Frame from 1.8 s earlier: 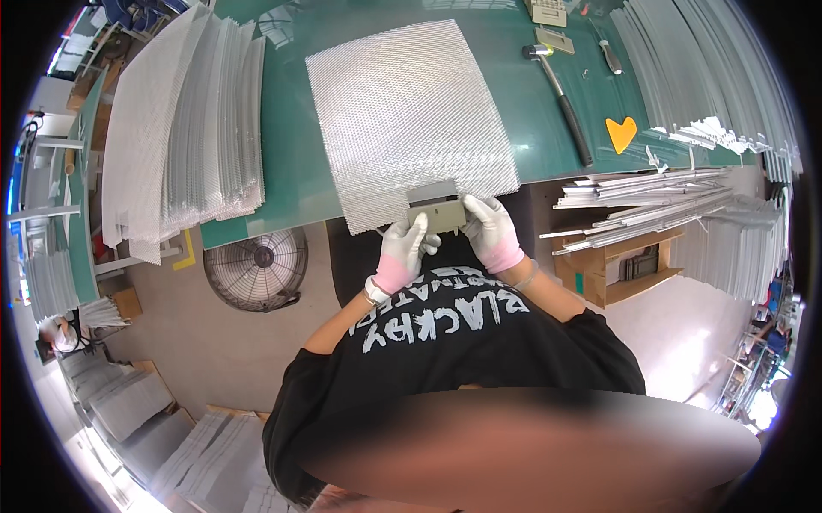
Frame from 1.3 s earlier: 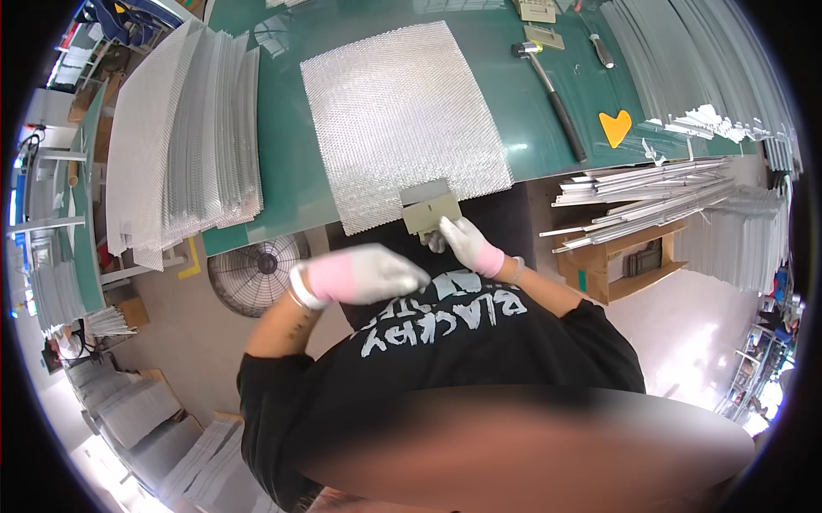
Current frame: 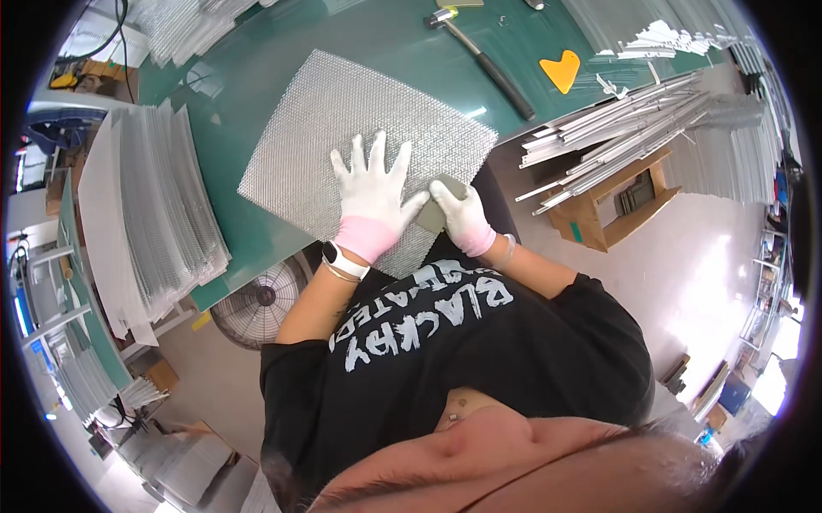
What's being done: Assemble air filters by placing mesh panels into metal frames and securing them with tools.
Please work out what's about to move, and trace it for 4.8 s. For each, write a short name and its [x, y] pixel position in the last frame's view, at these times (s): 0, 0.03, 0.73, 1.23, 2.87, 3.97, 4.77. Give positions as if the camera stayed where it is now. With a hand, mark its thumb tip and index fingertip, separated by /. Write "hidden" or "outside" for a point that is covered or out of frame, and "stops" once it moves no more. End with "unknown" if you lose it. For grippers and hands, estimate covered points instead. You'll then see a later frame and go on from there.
silver mesh panel: [366, 151] [366, 152] [365, 135] [369, 148] [345, 96] [332, 107] [306, 80]
olive-gray latch plate: [439, 205] [439, 205] [421, 193] [435, 202] [385, 156] [342, 176] [325, 133]
folding metal frame strip: hidden hidden hidden hidden [406, 219] [482, 216] [472, 203]
left hand: [424, 193]/[406, 142] [423, 193]/[405, 143] [406, 178]/[403, 132] [406, 201]/[409, 150] [208, 278]/[228, 225] [429, 156]/[438, 143] [393, 87]/[405, 85]
right hand: [439, 179]/[431, 186] [435, 183]/[429, 189] [418, 189]/[408, 200] [434, 193]/[423, 194] [594, 155]/[571, 147] [460, 166]/[463, 120] [441, 153]/[435, 115]

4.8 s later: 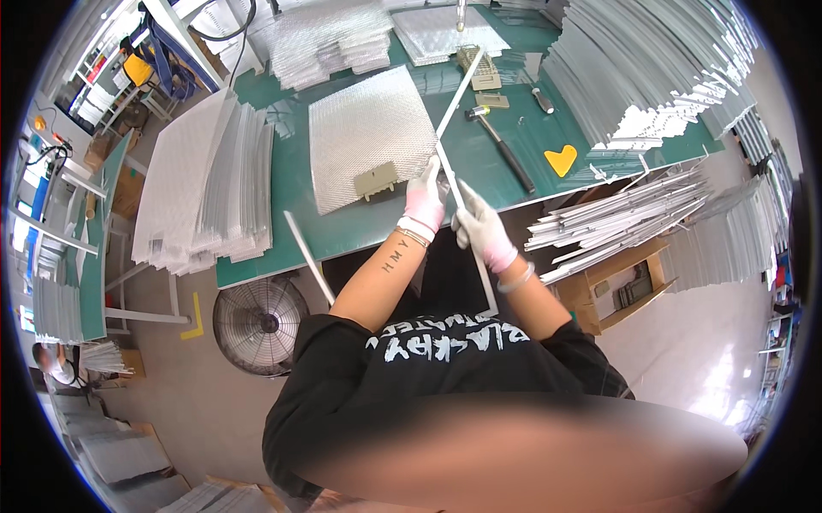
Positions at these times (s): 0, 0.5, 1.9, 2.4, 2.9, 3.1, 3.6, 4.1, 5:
silver mesh panel: [372, 136] [370, 142] outside [352, 74] [379, 131] [385, 149] [372, 138] [403, 219] [369, 130]
olive-gray latch plate: [375, 181] [388, 178] [361, 100] [375, 169] [390, 199] [391, 203] [381, 191] [384, 185] [380, 176]
folding metal frame strip: [478, 256] [486, 230] [464, 152] [461, 147] [469, 157] [497, 127] [467, 118] [472, 151] [453, 115]
left hand: [431, 157]/[440, 158] [318, 207]/[322, 202] [279, 129]/[266, 112] [260, 135]/[255, 126] [307, 187]/[301, 176] [314, 195]/[306, 183] [281, 186]/[272, 166] [333, 245]/[351, 229] [261, 141]/[257, 143]
right hand: [459, 210]/[458, 184] [443, 156]/[446, 155] [451, 73]/[452, 58] [461, 70]/[457, 57] [460, 134]/[460, 120] [464, 146]/[465, 126] [478, 101]/[471, 71] [528, 151]/[523, 163] [471, 62]/[481, 78]

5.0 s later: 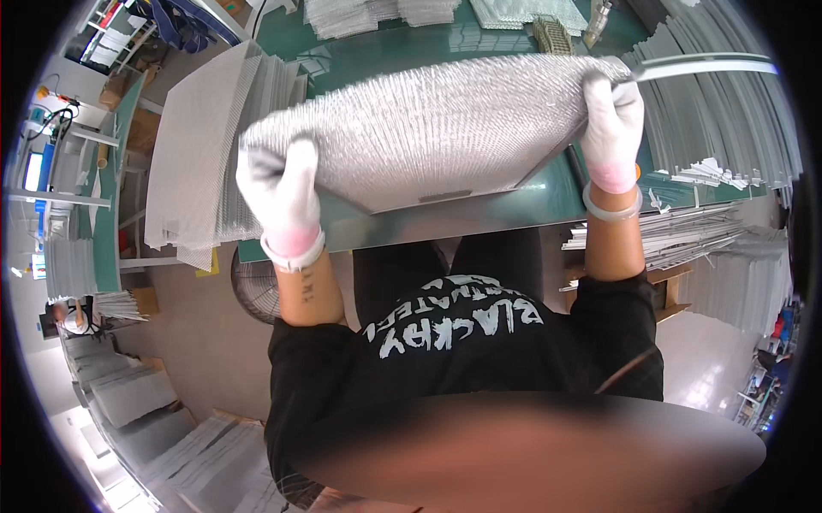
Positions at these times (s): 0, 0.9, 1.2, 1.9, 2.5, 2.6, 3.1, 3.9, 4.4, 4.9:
silver mesh panel: [437, 131] [433, 115] [434, 117] [457, 151] [442, 143] [442, 136] [451, 135] [449, 134] [444, 164] [424, 182]
olive-gray latch plate: [444, 196] [445, 194] [444, 193] [456, 203] [452, 205] [453, 204] [453, 207] [454, 203] [456, 217] [429, 233]
folding metal frame strip: [552, 154] [568, 120] [569, 117] [567, 166] [577, 159] [580, 157] [582, 157] [573, 158] [571, 183] [561, 190]
left hand: [294, 138]/[288, 140] [404, 206]/[352, 192] [382, 208]/[351, 193] [314, 166]/[315, 154] [319, 141]/[313, 128] [320, 139]/[314, 125] [322, 137]/[314, 121] [315, 137]/[307, 124] [333, 135]/[314, 115] [326, 138]/[232, 128]
right hand: [579, 75]/[585, 97] [488, 190]/[535, 148] [516, 192]/[536, 152] [581, 98]/[584, 85] [616, 106]/[593, 51] [618, 105]/[590, 45] [622, 39]/[592, 9] [608, 94]/[608, 52] [574, 115]/[540, 96] [475, 121]/[420, 101]

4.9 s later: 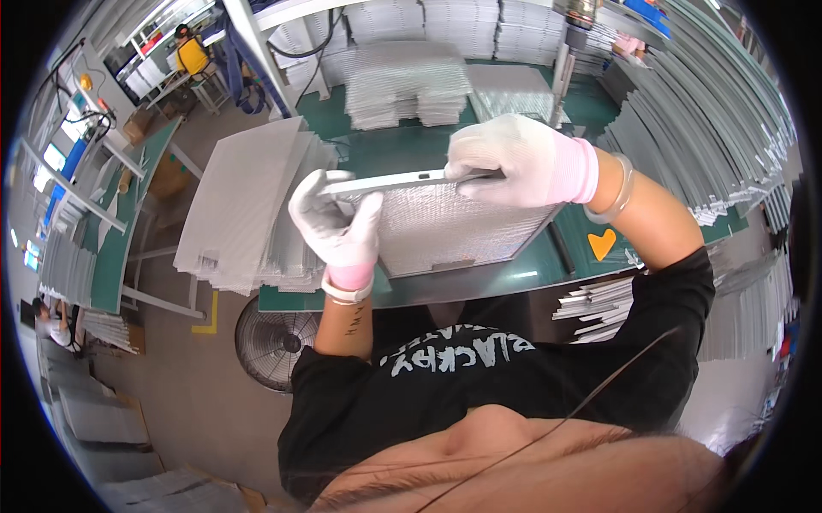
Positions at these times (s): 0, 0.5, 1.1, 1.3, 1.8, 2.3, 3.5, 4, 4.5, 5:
silver mesh panel: [450, 228] [439, 223] [447, 226] [451, 227] [445, 231] [447, 227] [444, 176] [447, 172] [444, 175] [440, 172]
olive-gray latch plate: [452, 264] [441, 267] [444, 266] [445, 266] [442, 261] [447, 263] [388, 172] stops
folding metal frame strip: [539, 228] [532, 228] [536, 230] [540, 231] [521, 239] [529, 235] [455, 141] [459, 136] [456, 145] [450, 136]
black-handled mallet: [559, 241] [559, 241] [559, 241] [559, 241] [559, 241] [559, 241] [724, 156] [626, 185] [569, 233] [574, 220]
metal power fastening tool: [569, 54] [569, 54] [569, 54] [569, 54] [569, 54] [569, 54] [569, 54] [569, 54] [569, 54] [551, 76]
left hand: [382, 196]/[317, 173] [362, 183]/[333, 163] [358, 190]/[338, 172] [360, 188]/[343, 170] [365, 192]/[350, 176] [365, 198]/[352, 175] [557, 175]/[546, 122] [554, 174]/[548, 124] [562, 187]/[556, 154] [559, 172]/[542, 173]
right hand: [483, 188]/[451, 174] [471, 176]/[419, 158] [418, 185]/[401, 161] [419, 191]/[408, 169] [432, 182]/[424, 169] [441, 188]/[444, 172] [708, 216]/[724, 167] [644, 236]/[640, 192] [579, 242]/[573, 209] outside

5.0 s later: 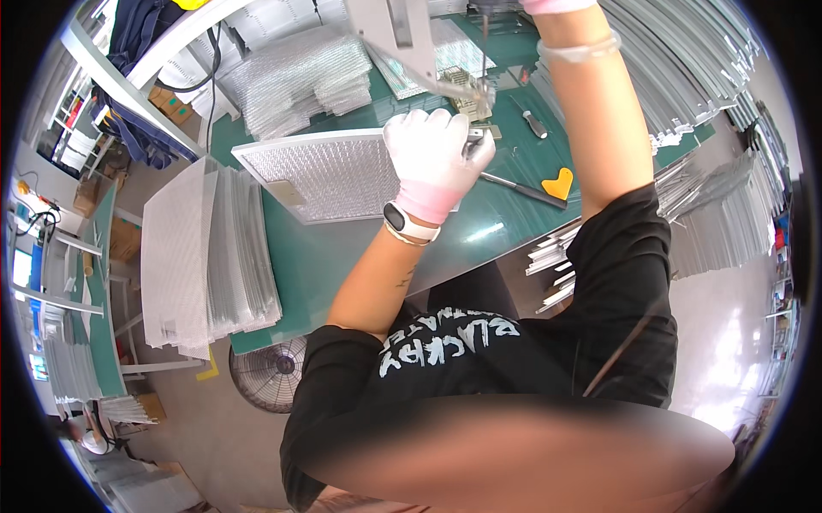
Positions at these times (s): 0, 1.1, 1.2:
metal power fastening tool: [408, 38] [511, 62] [503, 63]

